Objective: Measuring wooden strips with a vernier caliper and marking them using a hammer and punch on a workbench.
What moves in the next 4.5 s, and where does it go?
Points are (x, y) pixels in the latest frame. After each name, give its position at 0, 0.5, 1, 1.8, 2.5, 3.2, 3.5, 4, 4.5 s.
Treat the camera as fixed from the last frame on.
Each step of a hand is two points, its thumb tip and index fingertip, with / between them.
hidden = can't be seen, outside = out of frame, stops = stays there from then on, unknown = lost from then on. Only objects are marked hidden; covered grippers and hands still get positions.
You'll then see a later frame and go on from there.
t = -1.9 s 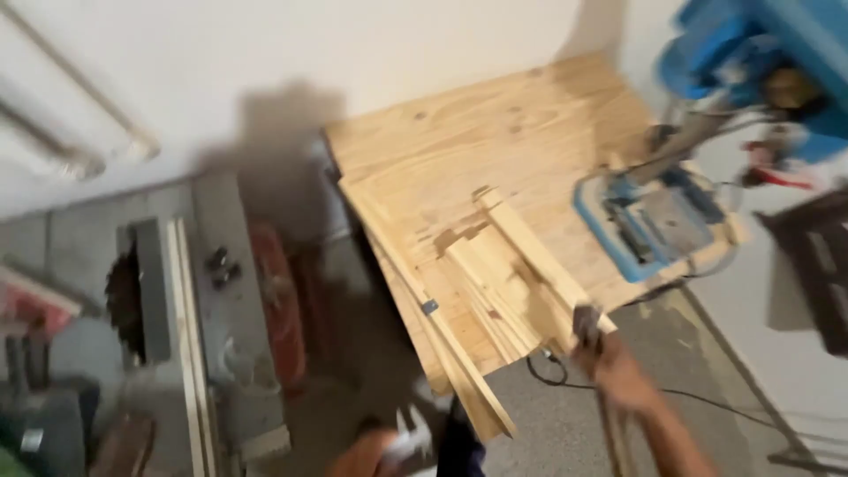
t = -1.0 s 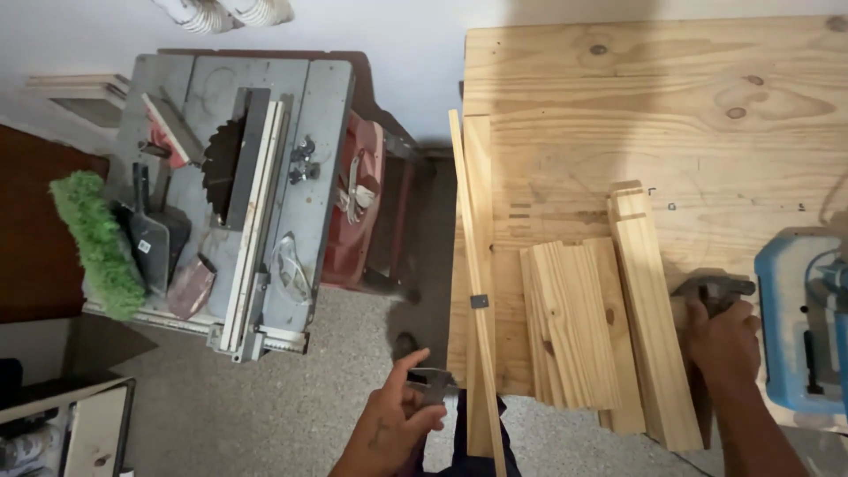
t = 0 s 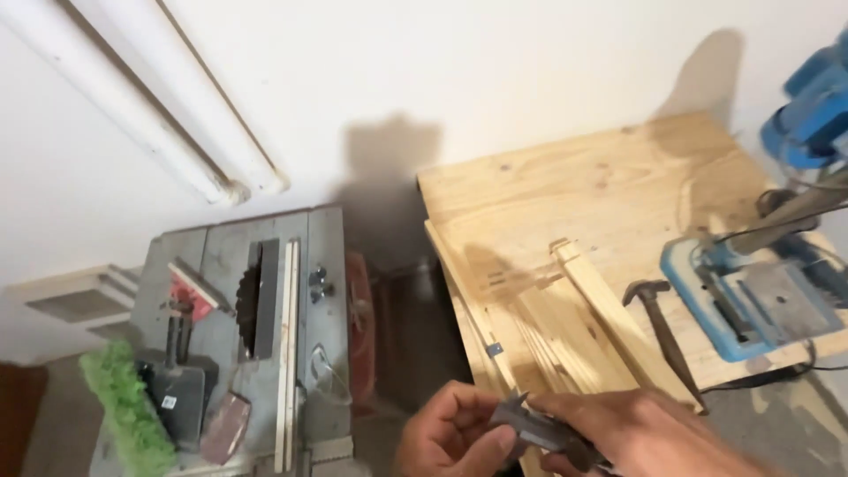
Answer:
vernier caliper: (550, 435) outside outside outside outside outside outside outside outside
left hand: (512, 425)/(505, 413) outside outside outside outside outside outside outside (493, 466)/outside
right hand: (528, 463)/(521, 440) outside/(518, 455) outside outside outside outside outside outside outside

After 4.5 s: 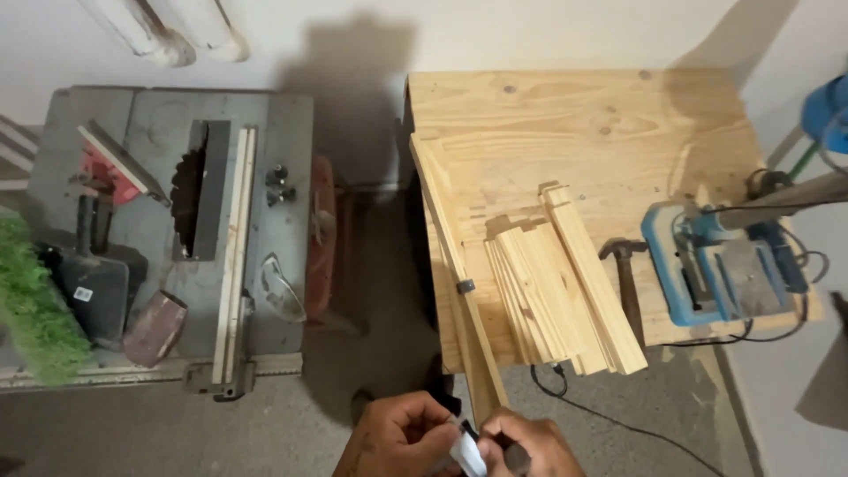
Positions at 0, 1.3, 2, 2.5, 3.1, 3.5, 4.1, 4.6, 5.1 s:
vernier caliper: (469, 454) (443, 315) (418, 296) (416, 294) (417, 298) (418, 297) (439, 292) (478, 358) (497, 384)
dark steel punch: (511, 453) (498, 339) (519, 316) (515, 277) (511, 272) (512, 272) (529, 294) (506, 348) (510, 358)
left hand: (460, 421)/(452, 437) (448, 296)/(459, 305) (452, 281)/(432, 298) (454, 280)/(438, 292) (457, 280)/(442, 289) (459, 280)/(443, 286) (454, 288)/(444, 293) (468, 319)/(465, 324) (477, 348)/(473, 349)
right hand: (476, 436)/(486, 450) (475, 335)/(477, 338) (512, 322)/(511, 309) (487, 281)/(507, 275) (482, 274)/(502, 271) (484, 273)/(504, 271) (508, 295)/(518, 301) (481, 353)/(489, 364) (489, 361)/(491, 375)

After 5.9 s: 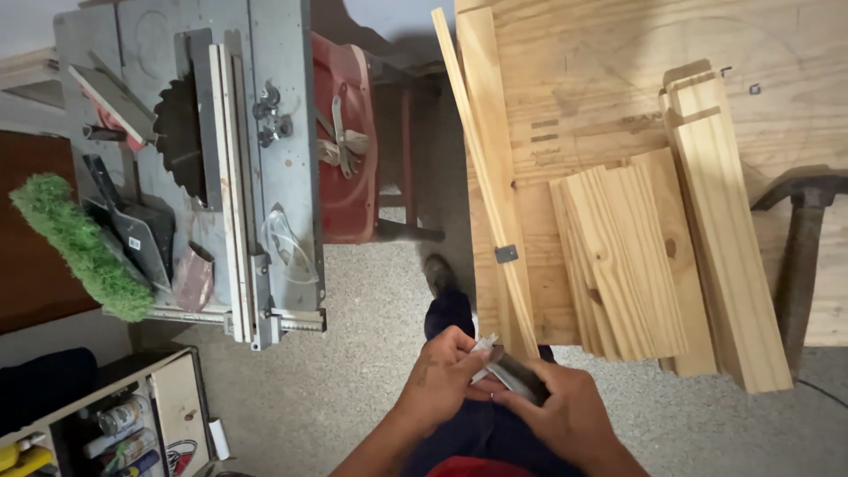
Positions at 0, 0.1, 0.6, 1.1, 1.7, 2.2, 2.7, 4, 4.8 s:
vernier caliper: (501, 374) (502, 371) (553, 324) (588, 300) (589, 320) (635, 346) (590, 340) (579, 351) outside
dark steel punch: (523, 378) (525, 379) (578, 341) (613, 325) (618, 339) (681, 380) (630, 366) (600, 360) outside
small square metal plate: (506, 253) (506, 253) (506, 253) (510, 267) (540, 349) (564, 387) (557, 389) (502, 258) (502, 258)
left hand: (493, 349)/(479, 355) (491, 344)/(477, 353) (497, 277)/(496, 274) (510, 278)/(510, 257) (530, 351)/(544, 321) (555, 403)/(560, 361) (547, 400)/(551, 361) (531, 342)/(531, 324) outside
right hand: (497, 395)/(512, 385) (500, 390)/(511, 382) (560, 345)/(566, 324) (597, 326)/(605, 304) (596, 344)/(616, 312) (663, 376)/(680, 351) (622, 372)/(623, 351) (576, 375)/(591, 336) outside

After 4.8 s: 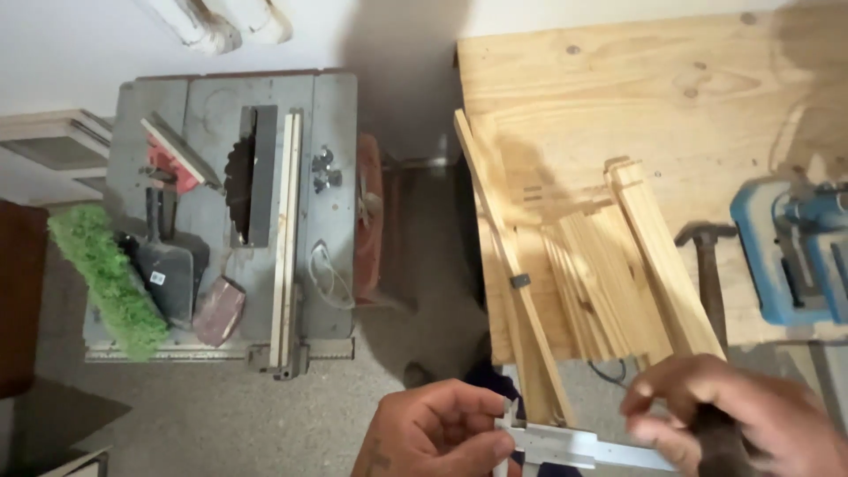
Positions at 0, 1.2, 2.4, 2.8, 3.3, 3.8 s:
vernier caliper: (583, 449) outside outside outside stops
dark steel punch: (719, 441) outside outside outside outside outside
left hand: (516, 446)/(511, 414) outside outside outside stops
right hand: (617, 436)/(611, 425) outside outside outside stops

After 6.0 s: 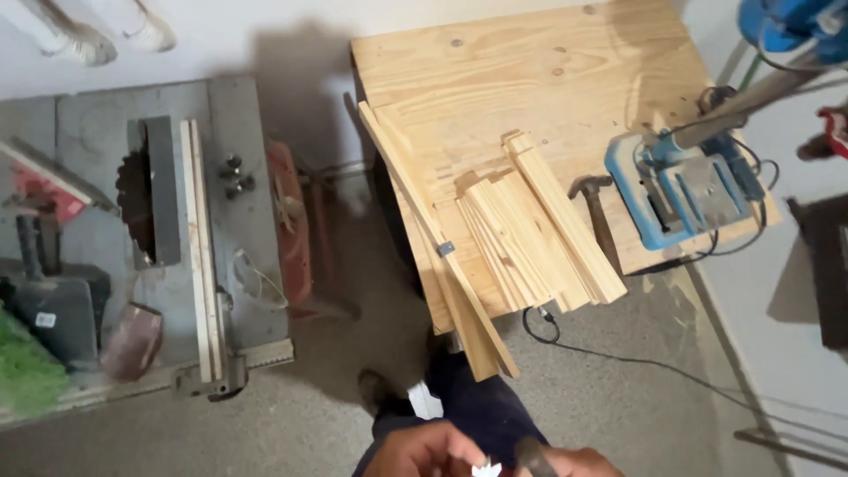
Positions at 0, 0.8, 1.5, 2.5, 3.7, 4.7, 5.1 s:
vernier caliper: (488, 469) (423, 261) (405, 266) (413, 258) (401, 267) stops
dark steel punch: (537, 460) (502, 258) (470, 236) (468, 237) (472, 228) (480, 235) (480, 235)
left hand: (490, 461)/(483, 448) (428, 251)/(425, 261) (434, 246)/(420, 238) (442, 244)/(441, 251) (447, 246)/(440, 246) stops
right hand: outside (480, 260)/(480, 268) (451, 243)/(454, 240) (452, 247)/(456, 245) (457, 235)/(455, 238) (462, 240)/(459, 242) (469, 239)/(461, 243)

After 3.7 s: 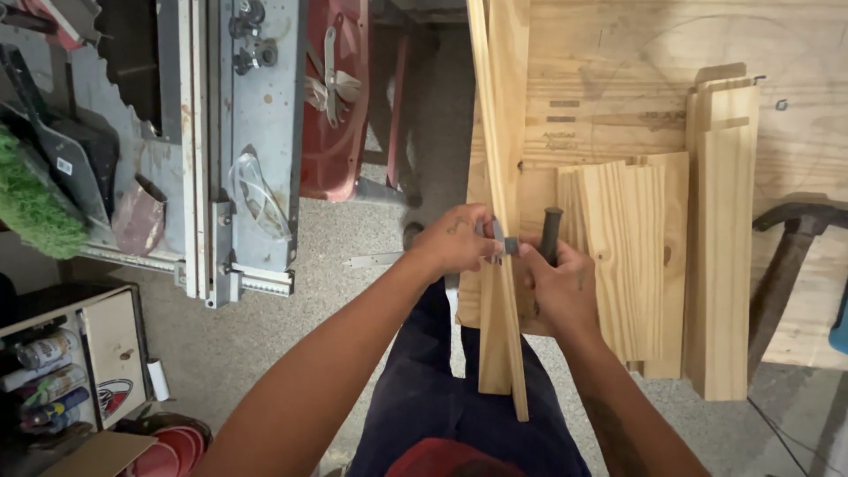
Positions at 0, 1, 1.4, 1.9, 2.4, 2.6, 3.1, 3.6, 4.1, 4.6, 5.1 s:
vernier caliper: (427, 254) (435, 255) (433, 255) (434, 257) (449, 261) (458, 255) (508, 233) (509, 205) (518, 199) (479, 190) (472, 183)
dark steel punch: (547, 246) (554, 259) (555, 257) (605, 275) (626, 335) (588, 326) (527, 307) (519, 300) (537, 313) (512, 320) (501, 302)
small square metal plate: (510, 245) (511, 246) (511, 246) (515, 246) (554, 232) stops
long thin wooden strip: (498, 193) (498, 193) (498, 193) (505, 200) (520, 192) (522, 185) (518, 188) (513, 202) (544, 212) (524, 206) (507, 206)
left hand: (501, 249)/(494, 243) (502, 248)/(496, 242) (504, 249)/(496, 243) (510, 247)/(501, 242) (524, 246)/(515, 244) (525, 261)/(508, 224) (545, 228)/(516, 207) (544, 211)/(509, 197) (561, 212)/(514, 182) (495, 195)/(478, 170) (490, 187)/(474, 162)
right hand: (518, 250)/(516, 248) (523, 258)/(520, 253) (535, 258)/(523, 255) (561, 273)/(592, 263) (577, 303)/(585, 306) (565, 316)/(567, 332) (518, 305)/(534, 291) (500, 306)/(521, 318) (522, 308)/(538, 328) (514, 310)/(520, 322) (492, 302)/(515, 277)

